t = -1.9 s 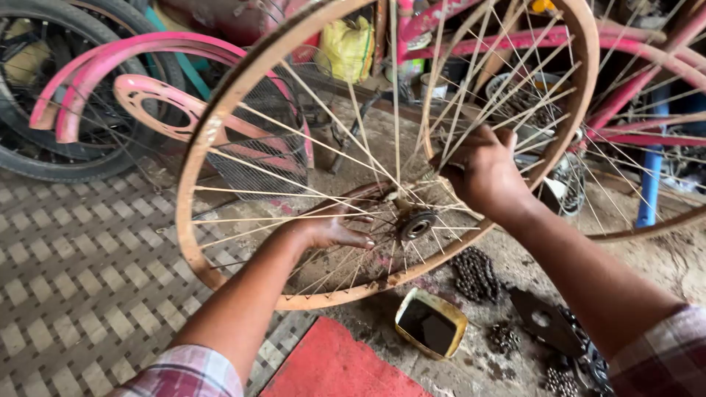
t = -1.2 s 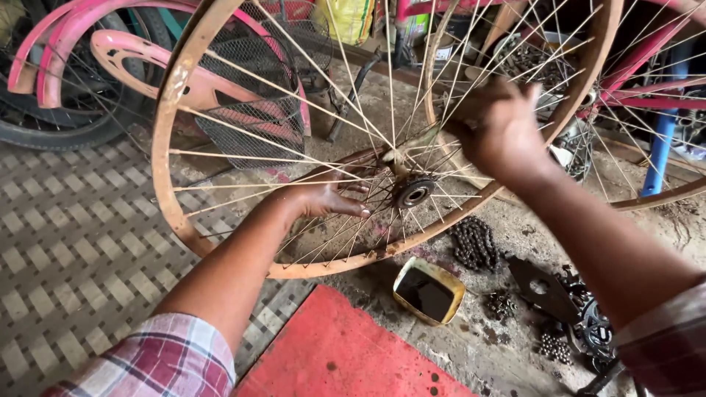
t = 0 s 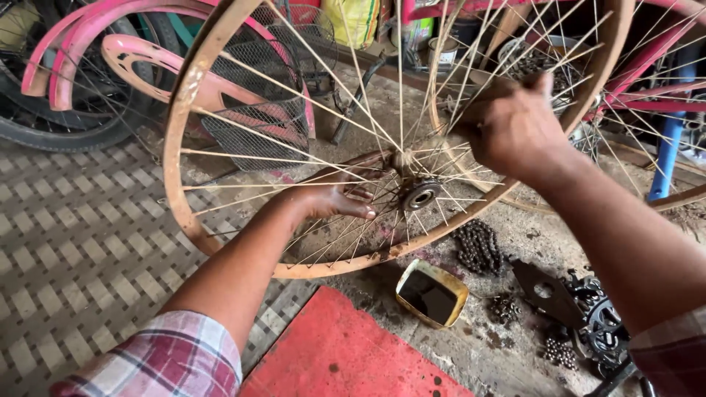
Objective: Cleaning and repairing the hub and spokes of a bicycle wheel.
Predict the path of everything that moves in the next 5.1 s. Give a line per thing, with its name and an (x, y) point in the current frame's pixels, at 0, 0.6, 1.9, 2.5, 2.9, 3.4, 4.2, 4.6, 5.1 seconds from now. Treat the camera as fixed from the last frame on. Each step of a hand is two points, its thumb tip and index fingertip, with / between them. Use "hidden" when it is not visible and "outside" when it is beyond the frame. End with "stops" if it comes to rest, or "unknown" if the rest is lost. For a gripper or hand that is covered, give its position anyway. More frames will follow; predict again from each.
rusty spoked bicycle wheel with sprocket: (399, 152) (399, 152) (395, 154) (384, 154) (361, 151) (365, 137) (375, 129) (365, 124) (362, 122)
white and green toothbrush: (435, 143) (427, 142) (429, 150) (428, 137) (419, 106) (364, 79) (432, 123) (443, 223) (450, 285)
left hand: (370, 221)/(376, 157) (368, 222)/(357, 163) (364, 222)/(373, 154) (357, 226)/(356, 163) (323, 218)/(326, 178) (355, 209)/(348, 215) (356, 185)/(338, 180) (370, 179)/(346, 174) (364, 179)/(341, 173)
right hand: (461, 134)/(457, 132) (454, 131)/(456, 130) (484, 140)/(479, 155) (469, 128)/(465, 127) (458, 111)/(473, 114) (383, 50)/(393, 62) (476, 122)/(472, 114) (507, 282)/(487, 262) (477, 284)/(464, 276)

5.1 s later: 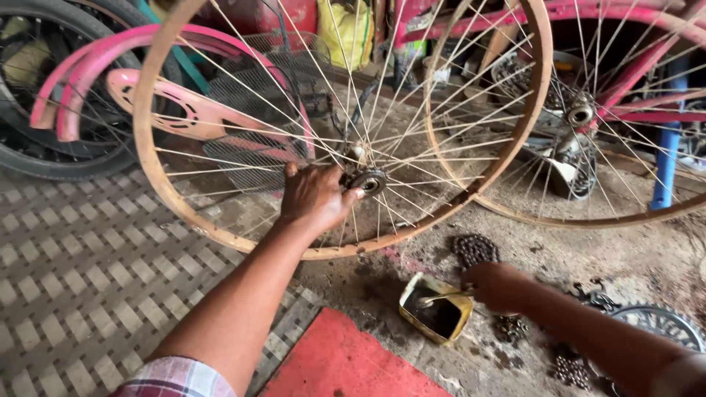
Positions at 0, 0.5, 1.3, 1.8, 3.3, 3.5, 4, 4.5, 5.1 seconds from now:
rusty spoked bicycle wheel with sprocket: (353, 139) (354, 143) (358, 143) (354, 144) (340, 147) (335, 143) (335, 142) (338, 144) (329, 145)
white and green toothbrush: (447, 296) (437, 157) (388, 154) (388, 161) (419, 176) (399, 163) (373, 153) (368, 156) (363, 159)
left hand: (356, 193)/(335, 188) (350, 206)/(327, 202) (351, 205)/(330, 199) (348, 209)/(324, 203) (328, 238)/(313, 206) (322, 198)/(293, 165) (334, 200)/(310, 175) (337, 202)/(315, 175) (320, 202)/(302, 179)
right hand: (473, 294)/(460, 286) (468, 170)/(456, 158) (432, 156)/(417, 153) (430, 160)/(415, 155) (461, 190)/(454, 179) (428, 171)/(420, 161) (398, 160)/(397, 154) (395, 162)/(394, 158) (394, 164)/(396, 165)

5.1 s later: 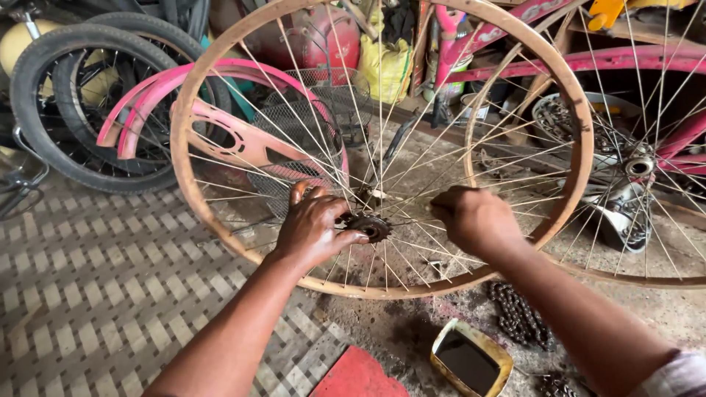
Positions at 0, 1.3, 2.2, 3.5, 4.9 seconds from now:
rusty spoked bicycle wheel with sprocket: (376, 184) (383, 185) (382, 185) (369, 191) (411, 191)
white and green toothbrush: (408, 200) (430, 201) (408, 217) (542, 88) (489, 226)
left hand: (363, 239)/(346, 215) (370, 243)/(356, 213) (370, 243)/(354, 210) (354, 207)/(328, 189) (480, 36)/outside
right hand: (440, 207)/(441, 207) (458, 202)/(460, 198) (432, 217)/(433, 217) (573, 126)/(572, 127) (531, 231)/(526, 222)

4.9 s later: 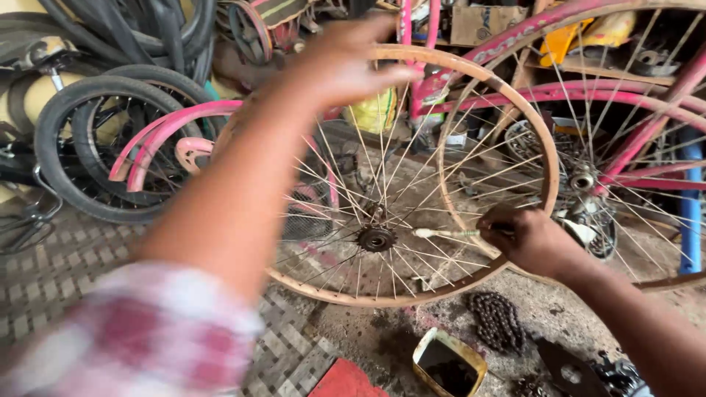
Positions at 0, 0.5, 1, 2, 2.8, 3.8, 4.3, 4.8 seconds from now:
rusty spoked bicycle wheel with sprocket: (377, 204) (375, 207) (371, 208) (376, 206) (379, 206) (318, 227) (293, 235) (296, 274)
white and green toothbrush: (452, 233) (406, 229) (399, 226) (397, 223) (406, 235) (512, 218) (567, 178) (440, 175)
left hand: (416, 80)/(396, 21) (436, 83)/(405, 51) (429, 81)/(398, 52) (443, 69)/(417, 30) (435, 69)/(404, 39) unknown
right hand: (486, 234)/(484, 227) (434, 230)/(426, 227) (433, 229)/(433, 232) (429, 217)/(430, 219) (429, 235)/(432, 235) (545, 226)/(546, 223) (607, 203)/(605, 206) (472, 199)/(473, 206)

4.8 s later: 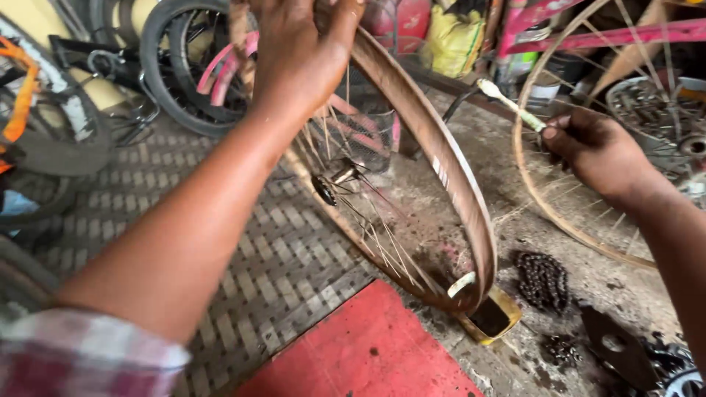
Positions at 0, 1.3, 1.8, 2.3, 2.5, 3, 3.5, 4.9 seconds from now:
rusty spoked bicycle wheel with sprocket: (359, 168) (372, 147) (384, 138) (406, 136) (417, 136) (437, 138) (430, 139) (444, 142)
white and green toothbrush: (516, 108) (476, 308) (482, 234) (485, 135) (459, 143) (463, 142) (458, 143) (540, 110)
left hand: (354, 3)/outside outside outside outside outside outside outside (299, 128)/(286, 108)
right hand: (546, 137)/(545, 146) (504, 315)/(492, 309) (506, 246)/(505, 248) (528, 131)/(511, 126) (510, 129)/(480, 132) (502, 133)/(479, 130) (497, 128)/(481, 129) (578, 96)/(578, 95)

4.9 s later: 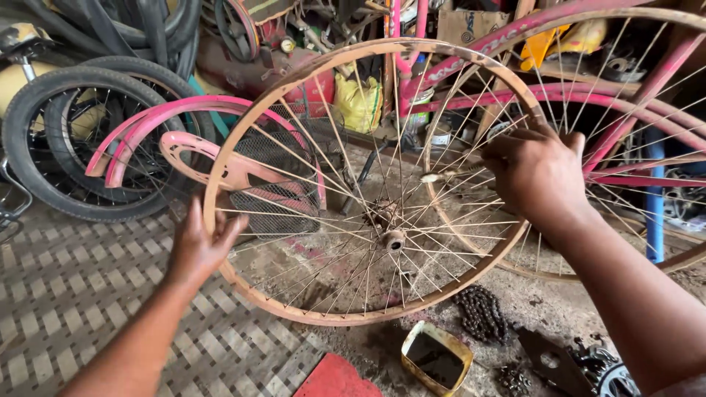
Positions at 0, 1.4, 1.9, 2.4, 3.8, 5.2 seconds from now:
white and green toothbrush: (458, 172) (401, 211) (397, 214) (398, 208) (439, 196) (417, 202)
left hand: (236, 213)/(218, 194) (305, 111)/(287, 91) (307, 113)/(289, 93) (303, 112)/(284, 93) (284, 132)/(269, 133) (308, 117)/(294, 119)
right hand: (484, 160)/(483, 158) (423, 199)/(410, 202) (425, 209)/(409, 206) (424, 211)/(406, 203) (459, 182)/(461, 171) (433, 201)/(424, 193)

